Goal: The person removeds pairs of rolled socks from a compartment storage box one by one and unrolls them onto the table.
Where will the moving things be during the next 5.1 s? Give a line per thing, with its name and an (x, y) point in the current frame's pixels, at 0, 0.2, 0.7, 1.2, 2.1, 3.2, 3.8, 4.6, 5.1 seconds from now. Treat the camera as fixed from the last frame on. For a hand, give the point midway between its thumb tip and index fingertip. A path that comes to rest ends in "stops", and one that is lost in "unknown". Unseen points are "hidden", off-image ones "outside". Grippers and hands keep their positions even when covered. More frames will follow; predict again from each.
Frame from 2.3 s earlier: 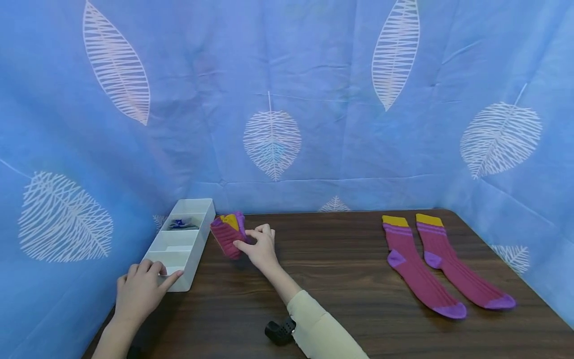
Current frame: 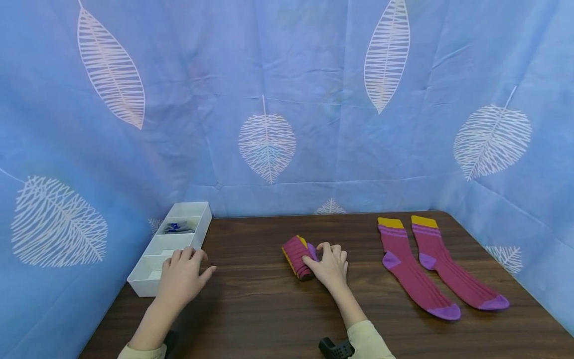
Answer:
magenta striped sock with yellow toe: (298, 256) (297, 257) (297, 257) (301, 258) (314, 269) (312, 263) (310, 262) (308, 260) (307, 255)
magenta striped sock with yellow toe: (298, 256) (297, 257) (297, 257) (301, 258) (314, 269) (312, 263) (310, 262) (308, 260) (307, 255)
left hand: (216, 266) (237, 258) (288, 258) (310, 262) (314, 268) (315, 248) (315, 236) (306, 236) (301, 222)
right hand: (316, 254) (313, 253) (311, 256) (315, 263) (324, 289) stops

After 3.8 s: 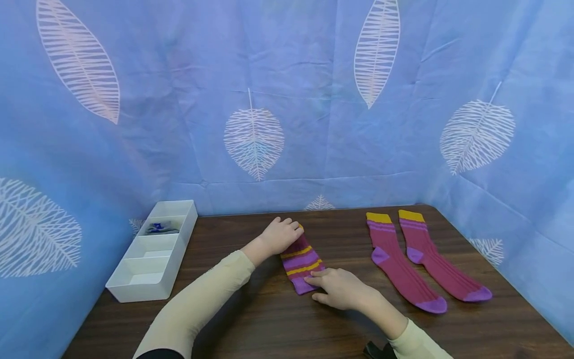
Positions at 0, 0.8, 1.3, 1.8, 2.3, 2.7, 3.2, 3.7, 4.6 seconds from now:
magenta striped sock with yellow toe: (300, 260) (298, 258) (297, 254) (294, 249) (290, 247) (288, 248) (285, 247) (281, 251) (307, 273)
magenta striped sock with yellow toe: (300, 260) (298, 258) (297, 254) (294, 249) (290, 247) (288, 248) (286, 247) (282, 251) (308, 273)
left hand: (304, 234) (296, 234) (290, 220) (280, 220) (269, 216) (264, 213) (254, 232) (247, 262) (305, 332)
right hand: (316, 290) (316, 290) (317, 290) (316, 289) (317, 290) (320, 292) (336, 286) (342, 264) (335, 236)

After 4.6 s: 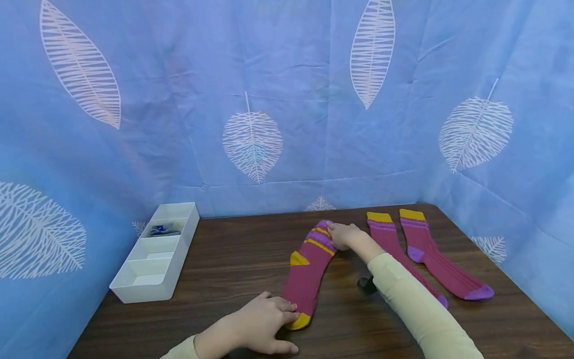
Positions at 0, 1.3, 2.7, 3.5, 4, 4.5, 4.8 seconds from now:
magenta striped sock with yellow toe: (308, 273) (355, 262) (355, 257) (350, 252) (330, 251) (304, 261) (304, 268)
magenta striped sock with yellow toe: (308, 273) (357, 265) (356, 261) (356, 275) stops
left hand: (305, 333) (403, 339) (395, 333) (396, 335) (374, 333) (341, 343) (343, 349)
right hand: (336, 236) (353, 226) (355, 225) (347, 210) (328, 202) (309, 213) (312, 222)

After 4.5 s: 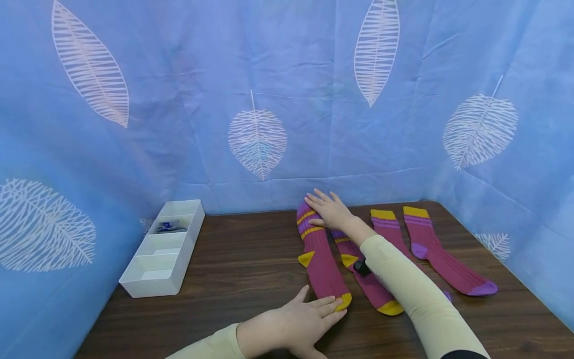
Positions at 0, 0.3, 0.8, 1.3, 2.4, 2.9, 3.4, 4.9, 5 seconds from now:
left hand: (347, 338) (349, 343) (357, 349) (335, 341) (231, 291) (194, 270) (172, 272) (173, 277) (172, 278)
right hand: (314, 210) (316, 220) (320, 227) (320, 220) (282, 225) (256, 232) (231, 245) (187, 228) (186, 227)

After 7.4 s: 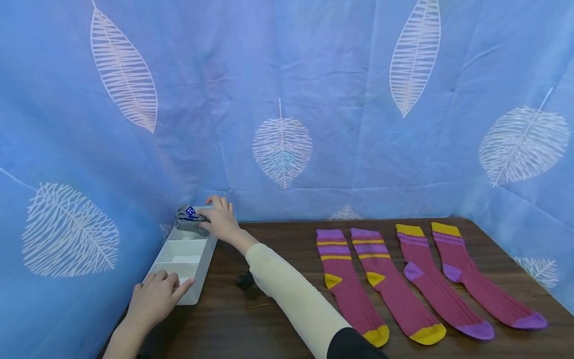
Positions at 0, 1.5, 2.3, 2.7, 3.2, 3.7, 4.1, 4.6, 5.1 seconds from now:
pair of gray socks with blue trim: (191, 218) (252, 246) (266, 250) (265, 251) (262, 252) (262, 253) (263, 253) (271, 253) (273, 260)
left hand: (193, 287) (193, 286) (194, 284) (195, 275) (232, 248) (260, 244) (266, 251) (269, 252) (270, 257)
right hand: (203, 219) (262, 243) (279, 244) (274, 241) (271, 245) (271, 248) (272, 248) (277, 263) (277, 280)

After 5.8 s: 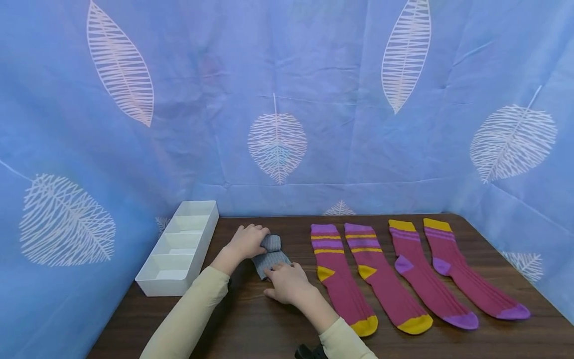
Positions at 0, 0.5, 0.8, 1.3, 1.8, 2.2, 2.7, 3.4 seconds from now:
left hand: (275, 243) (277, 234) (276, 229) (279, 235) (278, 227) (273, 217) (279, 224) (260, 231)

